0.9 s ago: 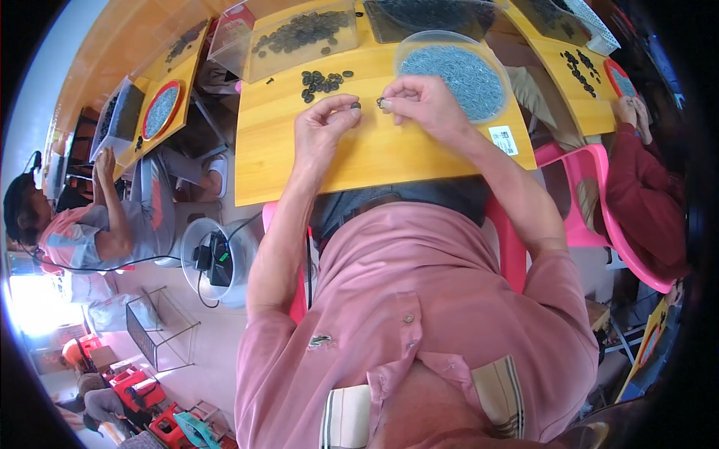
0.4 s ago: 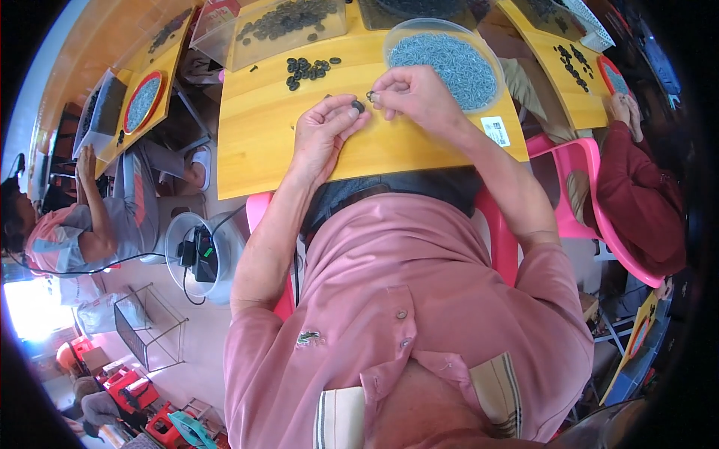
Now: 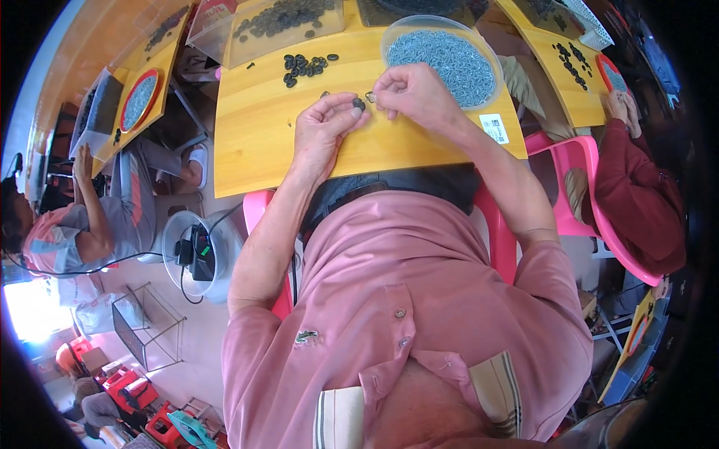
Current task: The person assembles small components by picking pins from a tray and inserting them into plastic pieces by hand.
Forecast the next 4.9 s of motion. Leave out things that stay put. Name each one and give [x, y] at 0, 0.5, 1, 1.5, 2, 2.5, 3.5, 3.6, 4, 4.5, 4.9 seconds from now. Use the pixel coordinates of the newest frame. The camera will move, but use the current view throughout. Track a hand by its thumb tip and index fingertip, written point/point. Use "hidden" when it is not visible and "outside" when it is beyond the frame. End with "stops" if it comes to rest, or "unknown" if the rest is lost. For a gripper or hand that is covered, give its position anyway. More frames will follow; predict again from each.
black oval plastic cap: [358, 104] [360, 105] [362, 104] [363, 106] [369, 112] [364, 106] [366, 113] [371, 92] hidden hidden hidden
black plastic piece with metal pins: [370, 97] [371, 98] [368, 102] [368, 104] [370, 109] [368, 106] [369, 111] [374, 90] hidden hidden hidden
small black plastic piece: [325, 94] [325, 94] [325, 94] [325, 94] [325, 94] [325, 94] [325, 94] [325, 94] [325, 94] [334, 92] [341, 90]
left hand: [353, 109]/[353, 95] [356, 109]/[356, 95] [357, 110]/[357, 96] [359, 111]/[358, 98] [368, 118]/[366, 101] [370, 118]/[363, 99] [375, 118]/[366, 101] [375, 117]/[366, 99] [381, 126]/[378, 120] [382, 131]/[382, 126] [341, 102]/[335, 89]
right hand: [381, 97]/[378, 97] [381, 99]/[378, 99] [379, 101]/[376, 104] [379, 100]/[378, 103] [377, 105]/[377, 109] [374, 103]/[376, 110] [377, 108]/[381, 113] [379, 89]/[384, 94] [318, 13]/[314, 11] [334, 90]/[332, 85] [346, 87]/[345, 86]

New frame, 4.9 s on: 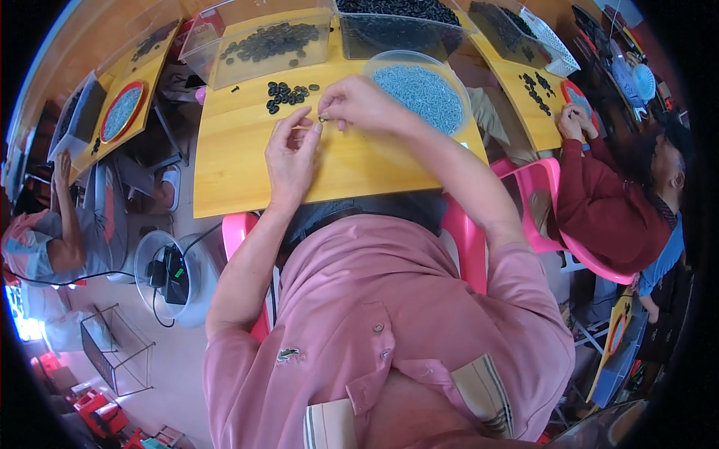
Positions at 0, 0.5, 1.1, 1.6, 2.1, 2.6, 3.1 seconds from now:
tiny metal pin: hidden hidden hidden hidden [361, 107] [334, 124] [335, 127]
left hand: [322, 130]/[317, 117] [329, 133]/[330, 123] [317, 130]/[320, 120] stops
right hand: [328, 116]/[326, 115] [334, 123]/[336, 122] [403, 113]/[401, 108] [400, 101]/[398, 100] [368, 105]/[362, 104] [341, 121]/[338, 119] [345, 126]/[339, 122]

